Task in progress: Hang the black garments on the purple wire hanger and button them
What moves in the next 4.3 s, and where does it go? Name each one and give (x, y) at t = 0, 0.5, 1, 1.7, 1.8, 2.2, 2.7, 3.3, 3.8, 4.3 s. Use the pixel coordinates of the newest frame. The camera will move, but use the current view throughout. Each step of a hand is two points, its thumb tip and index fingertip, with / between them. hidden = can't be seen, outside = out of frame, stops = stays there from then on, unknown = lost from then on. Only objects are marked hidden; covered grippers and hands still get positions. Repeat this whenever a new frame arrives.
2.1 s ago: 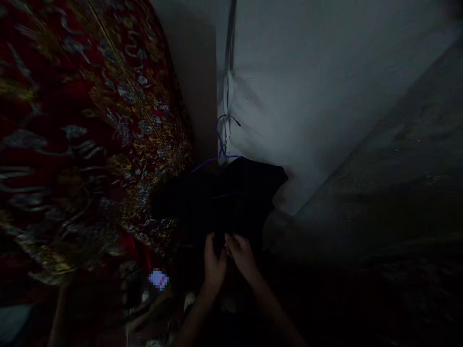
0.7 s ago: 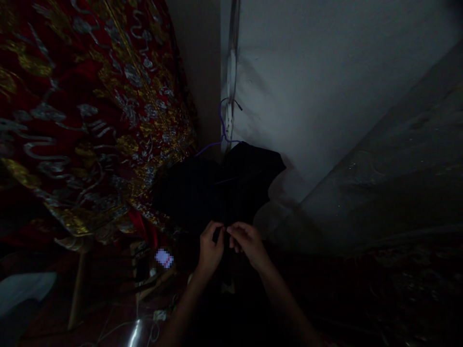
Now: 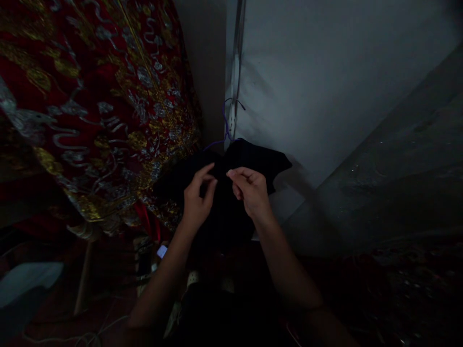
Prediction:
black garment: (223, 193) (214, 194) (227, 224) (224, 223) (219, 223) (218, 216) (224, 217) (231, 215) (240, 199) (235, 199)
purple wire hanger: (226, 141) (226, 141) (226, 141) (226, 141) (226, 141) (226, 141) (226, 141) (235, 156) (228, 145) (227, 143)
left hand: (215, 183)/(214, 168) (146, 177)/(149, 180) (222, 208)/(224, 211) (213, 238)/(210, 243) (204, 233)/(197, 238) (182, 178)/(181, 182) (177, 188)/(184, 172) (193, 161)/(198, 160) (188, 154)/(191, 157) (198, 151)/(201, 149)
right hand: (228, 171)/(229, 180) (223, 197)/(223, 202) (221, 221)/(222, 210) (220, 171)/(216, 174) (225, 173)/(226, 182) (253, 178)/(260, 189) (256, 186)/(252, 189) (265, 185)/(263, 169) (293, 164)/(291, 167) (291, 159)/(270, 166)

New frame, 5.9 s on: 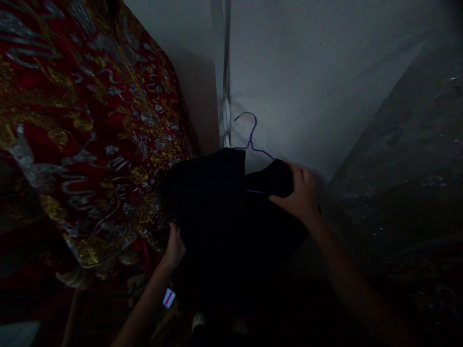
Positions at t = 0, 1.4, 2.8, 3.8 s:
black garment: (231, 222) (238, 217) (230, 215) (235, 246)
purple wire hanger: (251, 154) (232, 171) stops
left hand: (200, 226)/(197, 222) (236, 250)/(237, 248) (184, 213)/(184, 217) (205, 248)/(198, 251)
right hand: (270, 195)/(283, 163) (236, 237)/(236, 251) (232, 231)/(233, 245) (247, 198)/(242, 197)

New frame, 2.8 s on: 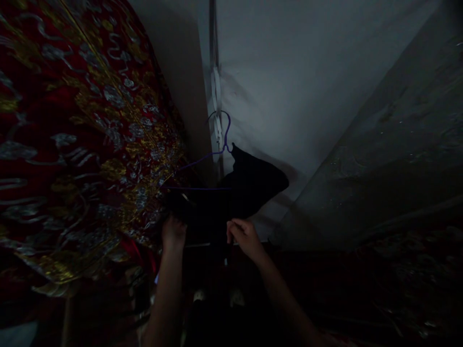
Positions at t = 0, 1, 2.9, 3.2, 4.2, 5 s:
black garment: (224, 204) (231, 237) (232, 205) (235, 196) (243, 217) (216, 253)
purple wire hanger: (221, 162) (221, 162) (223, 152) (230, 147) (230, 147) (193, 211)
left hand: (174, 207)/(175, 210) (199, 242)/(193, 245) (189, 168)/(190, 171) (183, 164)/(184, 165) (206, 218)/(209, 215) (193, 221)/(195, 222)
right hand: (227, 221)/(229, 235) (241, 186)/(236, 184) unknown

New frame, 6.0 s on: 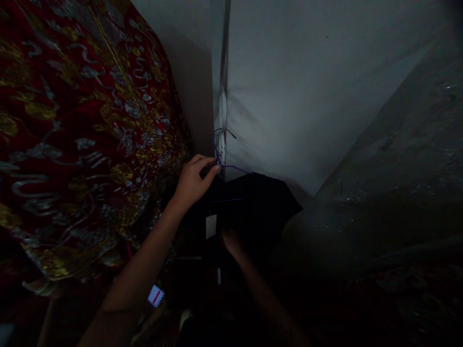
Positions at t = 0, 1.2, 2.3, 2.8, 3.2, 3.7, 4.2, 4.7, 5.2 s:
black garment: (239, 217) (221, 215) (202, 226) (206, 263) (215, 270) (225, 280) (219, 259) (205, 246) (212, 234)
purple wire hanger: (221, 169) (220, 182) stops
left hand: (216, 167)/(217, 167) (222, 262)/(222, 264) (156, 210)/(162, 209) (187, 233)/(190, 231) (211, 245)/(215, 247) (208, 283)/(212, 276) unknown
right hand: (219, 226)/(219, 241) (224, 214)/(224, 228) (210, 250)/(209, 264) (223, 257)/(223, 274) (211, 268)/(212, 243) (231, 248)/(229, 253) (234, 202)/(232, 207) (240, 202)/(243, 210) (243, 204)/(244, 208)

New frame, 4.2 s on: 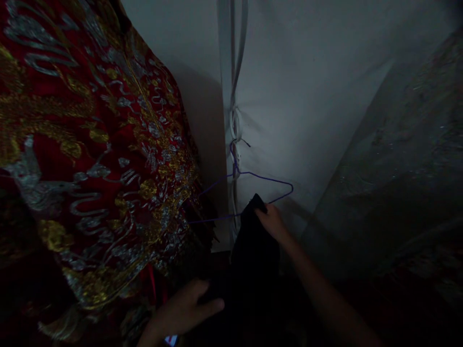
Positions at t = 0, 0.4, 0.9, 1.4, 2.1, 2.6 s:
black garment: (250, 270) (234, 257) (238, 244) (233, 247) (256, 233) (252, 228)
purple wire hanger: (237, 189) (237, 189) (237, 189) (241, 190) (236, 180) (234, 177)
right hand: (253, 208)/(252, 214) (261, 208)/(263, 215) (263, 208)/(263, 213) (259, 212)/(257, 211) (298, 181)/(295, 188) (310, 179)/(288, 177)

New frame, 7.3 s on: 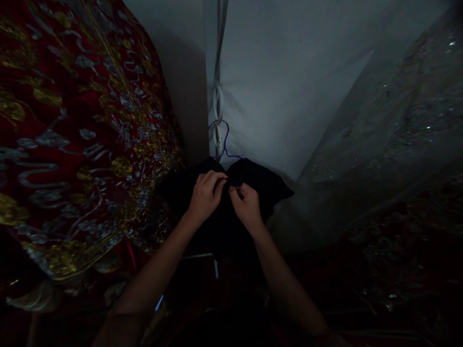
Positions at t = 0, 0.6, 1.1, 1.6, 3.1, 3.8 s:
black garment: (224, 207) (212, 202) (228, 231) (237, 255) (214, 230) (222, 227)
left hand: (224, 180)/(227, 179) (166, 164)/(167, 160) (206, 218)/(206, 215) (223, 246)/(224, 247) (189, 206)/(179, 210) (189, 217)/(185, 220)
right hand: (231, 186)/(228, 188) (226, 214)/(227, 219) (219, 233)/(221, 219) (236, 212)/(228, 212) (241, 192)/(243, 199) (249, 185)/(248, 189)

